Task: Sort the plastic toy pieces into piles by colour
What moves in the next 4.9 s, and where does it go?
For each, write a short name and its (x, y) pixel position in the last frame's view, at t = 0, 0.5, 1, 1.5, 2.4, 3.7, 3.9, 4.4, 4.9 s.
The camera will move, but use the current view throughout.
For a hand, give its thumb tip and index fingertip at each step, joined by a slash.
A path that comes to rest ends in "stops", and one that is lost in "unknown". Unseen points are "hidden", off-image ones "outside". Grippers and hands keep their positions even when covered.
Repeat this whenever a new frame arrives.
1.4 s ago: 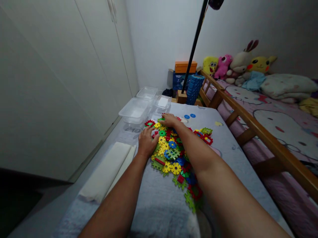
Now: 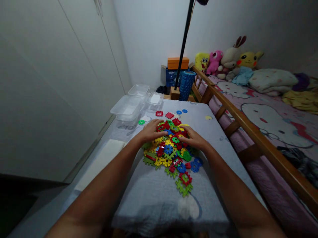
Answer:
pile of colourful plastic toy pieces: (169, 149) (170, 146) (173, 144) (177, 145) (172, 145) (170, 141) stops
left hand: (166, 133)/(164, 122) (160, 160)/(158, 137) (172, 145)/(168, 127) (179, 141)/(187, 126) (177, 157)/(178, 155) (157, 157)/(155, 141) (157, 160)/(152, 141) (158, 152)/(157, 138) (165, 153)/(157, 135)
right hand: (179, 138)/(178, 127) (180, 146)/(186, 133) (179, 148)/(179, 132) (190, 146)/(185, 139) (176, 134)/(175, 129) (194, 137)/(193, 133) (183, 141)/(185, 135) (186, 133)/(184, 127) (177, 132)/(178, 126)

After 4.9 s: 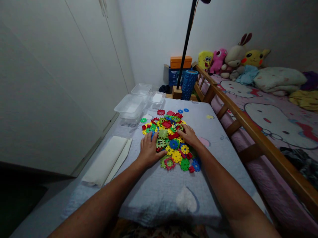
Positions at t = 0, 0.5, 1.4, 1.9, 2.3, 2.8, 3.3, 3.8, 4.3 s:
pile of colourful plastic toy pieces: (169, 139) (173, 140) (173, 143) (170, 143) (171, 147) (176, 146) (172, 146) (172, 147) (169, 142)
left hand: (166, 151)/(158, 133) (156, 128)/(151, 121) (157, 123)/(153, 118) (160, 115)/(161, 113) (164, 117)/(163, 121) (166, 134)/(168, 128) (163, 135)/(158, 125) (164, 146)/(158, 131) (170, 175)/(167, 145)
right hand: (178, 131)/(179, 125) (184, 116)/(185, 114) (170, 121)/(172, 124) (162, 117)/(162, 116) (165, 120)/(161, 119) (192, 124)/(191, 121) (174, 126)/(172, 123) (186, 131)/(182, 126) (180, 147)/(183, 137)

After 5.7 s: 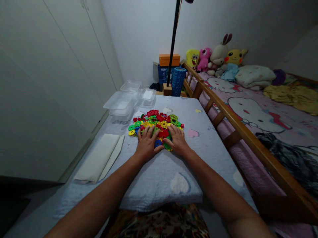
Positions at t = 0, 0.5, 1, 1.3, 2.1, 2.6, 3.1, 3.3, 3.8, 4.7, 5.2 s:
yellow plastic gear: hidden (170, 126) (170, 126) (170, 126) (205, 145) stops
left hand: (163, 145)/(159, 131) (154, 138)/(149, 127) (148, 134)/(145, 127) (148, 134)/(145, 126) (146, 134)/(144, 127) (142, 132)/(141, 127) (140, 130)/(139, 134) (135, 133)/(134, 132) (116, 146)/(109, 142) (113, 148)/(105, 144) (111, 146)/(104, 146)
right hand: (164, 138)/(166, 127) (175, 128)/(176, 122) (172, 131)/(171, 124) (172, 129)/(170, 127) (206, 144)/(204, 144) (205, 144)/(202, 143) (184, 134)/(181, 129) (182, 135)/(180, 129) (180, 133)/(179, 128) (175, 133)/(169, 124) (177, 130)/(172, 124)

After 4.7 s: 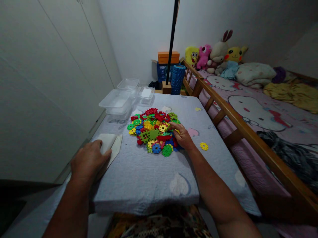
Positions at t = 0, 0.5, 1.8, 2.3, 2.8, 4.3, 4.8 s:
yellow plastic gear: (170, 127) (175, 124) (202, 138) (205, 146) stops
yellow plastic gear: hidden hidden hidden hidden (175, 128) (183, 130) (204, 142)
left hand: (110, 149)/(101, 144) (108, 147)/(101, 146) (92, 146)/(93, 146) (96, 147)/(93, 128) (93, 146)/(87, 128) (94, 143)/(86, 129) (96, 143)/(94, 142)
right hand: (174, 132)/(168, 123) (177, 129)/(171, 123) (203, 135)/(203, 136) (207, 139)/(207, 138) (178, 132)/(174, 132) (186, 129)/(186, 130) (206, 140)/(204, 140)

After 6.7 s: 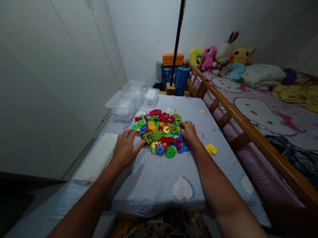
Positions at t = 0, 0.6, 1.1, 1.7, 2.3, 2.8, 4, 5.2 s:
yellow plastic gear: hidden hidden hidden (176, 125) (177, 126) (175, 126) (209, 138) (211, 146)
left hand: (143, 140)/(140, 132) (151, 126)/(149, 124) (146, 125)/(145, 124) (147, 128)/(146, 126) (145, 127)/(145, 125) (147, 127)/(147, 126) stops
right hand: (182, 129)/(179, 124) (183, 130)/(182, 129) (185, 129)/(182, 128) (181, 132)/(175, 124) (181, 128)/(177, 127) (181, 130)/(175, 124) (210, 137)/(209, 137) (181, 127)/(177, 125)

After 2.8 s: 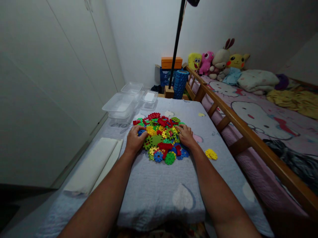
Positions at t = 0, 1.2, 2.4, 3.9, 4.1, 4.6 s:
yellow plastic gear: (174, 130) (209, 143) (211, 151) stops
yellow plastic gear: hidden hidden (178, 132) (202, 136) (210, 145) (210, 149)
right hand: (180, 135)/(174, 128) (210, 142)/(208, 142) (180, 131)/(176, 129) (203, 134)/(203, 133) (211, 143)/(211, 143) (214, 150)/(213, 149)

